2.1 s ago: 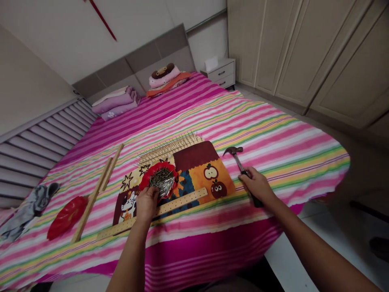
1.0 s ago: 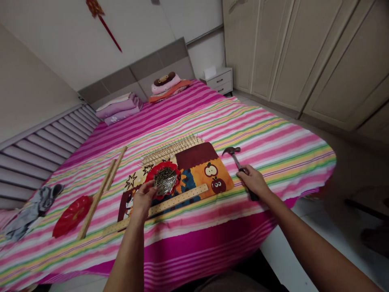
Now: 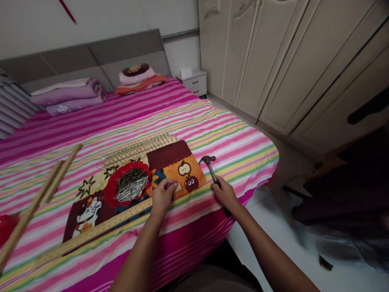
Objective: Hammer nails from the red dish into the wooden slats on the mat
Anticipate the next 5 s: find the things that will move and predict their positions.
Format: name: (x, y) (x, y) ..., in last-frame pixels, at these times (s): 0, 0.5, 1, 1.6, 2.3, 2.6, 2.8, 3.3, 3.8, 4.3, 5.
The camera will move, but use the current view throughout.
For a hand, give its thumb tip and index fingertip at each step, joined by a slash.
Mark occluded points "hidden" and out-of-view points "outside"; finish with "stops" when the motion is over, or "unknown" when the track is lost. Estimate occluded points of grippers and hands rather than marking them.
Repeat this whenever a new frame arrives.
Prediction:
claw hammer with black grip: (216, 180) (215, 187) (195, 197) (210, 197) (214, 202) (215, 203) (215, 204) (213, 205) (213, 204) (213, 205) (190, 205)
left hand: (178, 183)/(174, 184) (177, 183)/(176, 183) (177, 185)/(178, 186) (162, 186)/(163, 182) (127, 191)/(129, 192) (128, 188)/(126, 190) (136, 191)/(132, 190) (166, 196)/(164, 191) (171, 184)/(170, 185) (173, 186)/(173, 187) (173, 188)/(175, 190)
right hand: (210, 181)/(211, 178) (214, 191)/(208, 179) (196, 203)/(187, 185) (206, 199)/(202, 183) (210, 200)/(208, 187) (211, 202)/(208, 188) (210, 203)/(208, 189) (209, 204)/(206, 190) (209, 203)/(206, 191) (209, 204)/(205, 191) (189, 206)/(178, 190)

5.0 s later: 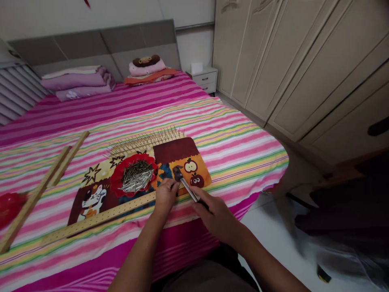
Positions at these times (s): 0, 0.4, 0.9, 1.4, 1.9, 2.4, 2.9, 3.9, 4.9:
claw hammer with black grip: (198, 202) (219, 203) (219, 206) (219, 205) (220, 206) (219, 206) (213, 206) (215, 204) (218, 206)
left hand: (179, 183)/(180, 185) (144, 181)/(145, 180) (135, 185)/(136, 187) (135, 184)/(134, 179) (167, 184)/(165, 182) (174, 182)/(172, 182) (174, 185)/(174, 186) (142, 184)/(146, 182) (136, 188)/(138, 184)
right hand: (197, 203)/(187, 186) (214, 203)/(211, 185) (214, 203)/(211, 188) (215, 203)/(212, 188) (215, 203)/(212, 188) (214, 203)/(210, 189) (209, 205)/(205, 189) (210, 202)/(209, 186) (213, 203)/(212, 188)

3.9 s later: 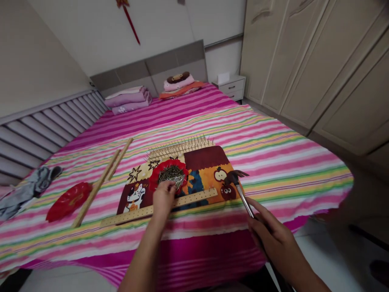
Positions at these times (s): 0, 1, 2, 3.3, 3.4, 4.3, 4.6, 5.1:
claw hammer with black grip: (253, 218) (256, 221) (252, 224) stops
left hand: (176, 187)/(179, 185) (172, 190)/(173, 186) (199, 191)/(198, 191) (164, 189)/(166, 189) (162, 189)/(165, 190) (163, 187)/(164, 186) (163, 190)/(168, 185) (180, 188)/(177, 185)
right hand: (248, 215)/(244, 198) (251, 217)/(247, 201) (248, 221)/(241, 204) stops

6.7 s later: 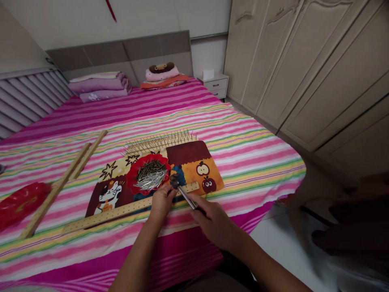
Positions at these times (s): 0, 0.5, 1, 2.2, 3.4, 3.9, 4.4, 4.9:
claw hammer with black grip: (196, 209) (212, 215) (217, 216) (217, 220) (211, 222) (192, 212) stops
left hand: (176, 189)/(176, 193) (169, 188)/(171, 186) (148, 185)/(148, 188) (158, 191)/(159, 190) (170, 190)/(170, 186) (171, 191)/(170, 194) stops
right hand: (193, 212)/(182, 194) (209, 216)/(203, 195) (214, 216)/(209, 198) (214, 219)/(208, 201) (208, 222)/(202, 204) (189, 214)/(180, 196) stops

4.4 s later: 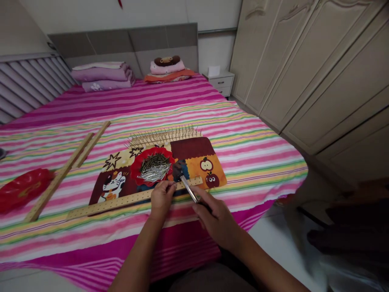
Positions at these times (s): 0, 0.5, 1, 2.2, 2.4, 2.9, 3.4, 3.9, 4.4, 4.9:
claw hammer with black grip: (197, 202) (196, 203) (222, 204) (239, 208) (238, 209) (238, 209) (231, 214) (230, 215) (213, 209) (193, 202)
left hand: (174, 185)/(174, 187) (174, 185)/(174, 187) (167, 191)/(166, 185) (152, 174)/(152, 172) (155, 176)/(156, 175) (151, 171)/(150, 170) (171, 181)/(171, 179) (179, 178)/(178, 179) (178, 181)/(179, 181) (178, 181)/(180, 183)
right hand: (196, 205)/(188, 186) (195, 205)/(186, 187) (220, 205)/(214, 185) (237, 204)/(232, 191) (236, 205)/(232, 191) (235, 205)/(232, 193) (225, 208)/(226, 195) (224, 210)/(225, 194) (209, 207)/(206, 191) (193, 203)/(186, 188)

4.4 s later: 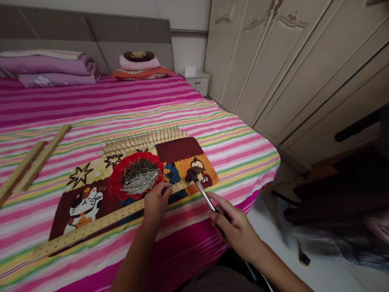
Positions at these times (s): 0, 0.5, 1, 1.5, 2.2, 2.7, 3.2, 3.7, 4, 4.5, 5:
claw hammer with black grip: (215, 212) (193, 209) (215, 212) (216, 214) (214, 218) (212, 220) (216, 218) (216, 215) (214, 216) (190, 210) (207, 217)
small steel nail: hidden hidden hidden hidden (129, 210) (143, 212) (161, 192) (163, 186) (163, 187) (167, 188) hidden
left hand: (171, 187)/(171, 187) (170, 187)/(172, 189) (138, 190)/(141, 188) (136, 188)/(137, 190) (126, 213)/(125, 218) (139, 222)/(141, 219) (165, 194)/(161, 192) (166, 187)/(166, 187) (165, 187)/(167, 188) (166, 189)/(169, 190) (158, 189)/(161, 187)
right hand: (211, 211)/(204, 194) (193, 210)/(183, 195) (212, 211)/(206, 193) (213, 213)/(206, 196) (211, 218)/(204, 200) (209, 220)/(202, 201) (212, 217)/(205, 199) (213, 216)/(206, 198) (212, 217)/(204, 198) (190, 214)/(179, 194) (205, 216)/(197, 196)

